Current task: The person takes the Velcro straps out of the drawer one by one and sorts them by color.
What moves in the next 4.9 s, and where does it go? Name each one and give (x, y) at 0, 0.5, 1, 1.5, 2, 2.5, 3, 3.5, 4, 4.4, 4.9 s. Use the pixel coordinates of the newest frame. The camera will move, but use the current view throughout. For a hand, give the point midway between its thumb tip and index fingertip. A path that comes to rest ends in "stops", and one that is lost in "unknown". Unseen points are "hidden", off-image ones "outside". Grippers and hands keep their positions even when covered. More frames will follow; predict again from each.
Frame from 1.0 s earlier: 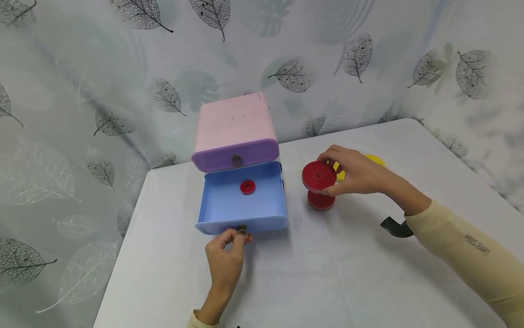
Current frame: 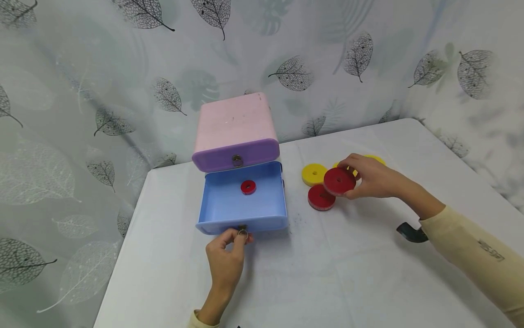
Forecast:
large red Velcro roll: (339, 181) (347, 182) (358, 191) (357, 196) stops
right hand: (343, 183) (349, 185) (357, 192) (356, 197) (356, 198) (331, 185) (284, 189) (264, 188) (257, 189) (253, 191) (249, 193)

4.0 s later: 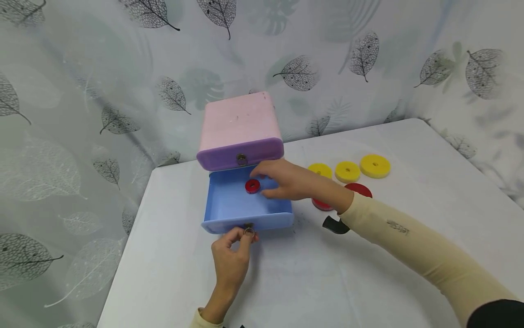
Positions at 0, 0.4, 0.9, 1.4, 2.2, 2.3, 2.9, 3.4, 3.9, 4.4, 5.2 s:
small red Velcro roll: (252, 186) (252, 186) (252, 187) (259, 189) (259, 187) (260, 187) (266, 183) (278, 178) (291, 174) (314, 171) (350, 168)
right hand: (260, 187) (255, 189) (251, 191) (255, 193) (257, 192) (258, 192) (265, 189) (276, 183) (290, 179) (313, 176) (348, 172)

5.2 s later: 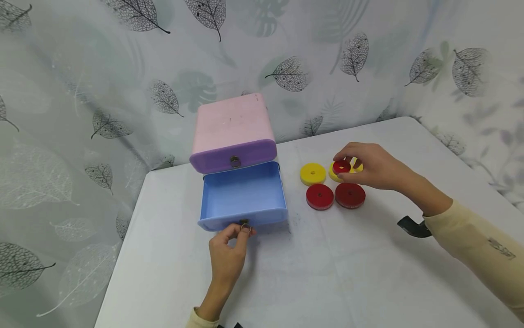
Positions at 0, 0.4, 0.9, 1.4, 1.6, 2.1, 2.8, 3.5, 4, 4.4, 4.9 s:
small red Velcro roll: (341, 168) (352, 168) (362, 169) (369, 172) (373, 174) (378, 182) (380, 188) stops
blue plastic drawer: (242, 199) (243, 198) (243, 198) (243, 197) (243, 196) (241, 189) (242, 181) (241, 177) stops
left hand: (251, 233) (251, 233) (251, 232) (250, 232) (251, 228) (247, 207) (248, 191) (248, 185) (247, 198) (251, 200) (251, 210)
right hand: (340, 171) (351, 171) (360, 172) (368, 175) (371, 177) (376, 185) (378, 190) (376, 191) (364, 185) (350, 186) (344, 186)

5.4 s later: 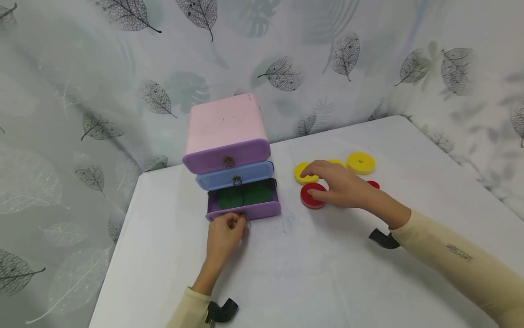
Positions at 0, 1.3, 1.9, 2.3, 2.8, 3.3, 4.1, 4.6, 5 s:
large green Velcro roll: (257, 195) (257, 195) (259, 203) (257, 206) (256, 205) (257, 202) (254, 201) (258, 199) (261, 196)
left hand: (246, 222) (248, 235) stops
right hand: (308, 186) (268, 201) (259, 202) (257, 208) (258, 207) (259, 205) (254, 200) (258, 201) (262, 198)

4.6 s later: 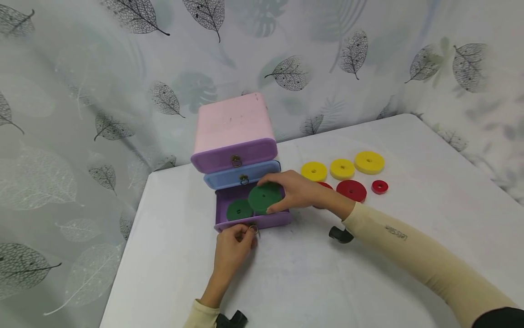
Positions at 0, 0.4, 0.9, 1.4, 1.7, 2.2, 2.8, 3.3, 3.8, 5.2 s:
large green Velcro roll: (264, 199) (268, 196) (279, 193) (291, 194) (297, 197) (308, 203) (315, 209) (323, 215) (327, 224) (323, 236)
right hand: (265, 200) (269, 198) (280, 195) (292, 196) (299, 198) (309, 205) (315, 211) (322, 217) (325, 226) (274, 213)

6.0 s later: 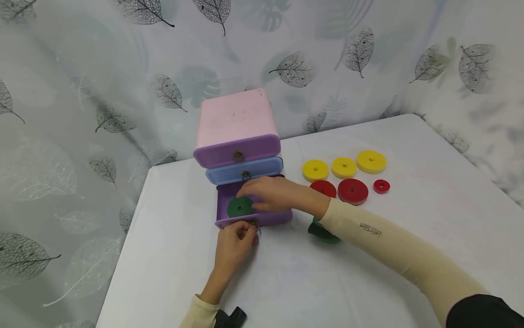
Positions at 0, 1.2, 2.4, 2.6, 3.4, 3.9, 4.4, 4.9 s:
medium green Velcro roll: (240, 208) (239, 208) (243, 202) (242, 202) (249, 196) (257, 195) (272, 194) (287, 195)
right hand: (248, 204) (240, 211) (244, 203) (243, 203) (251, 199) (259, 197) (274, 197) (288, 197)

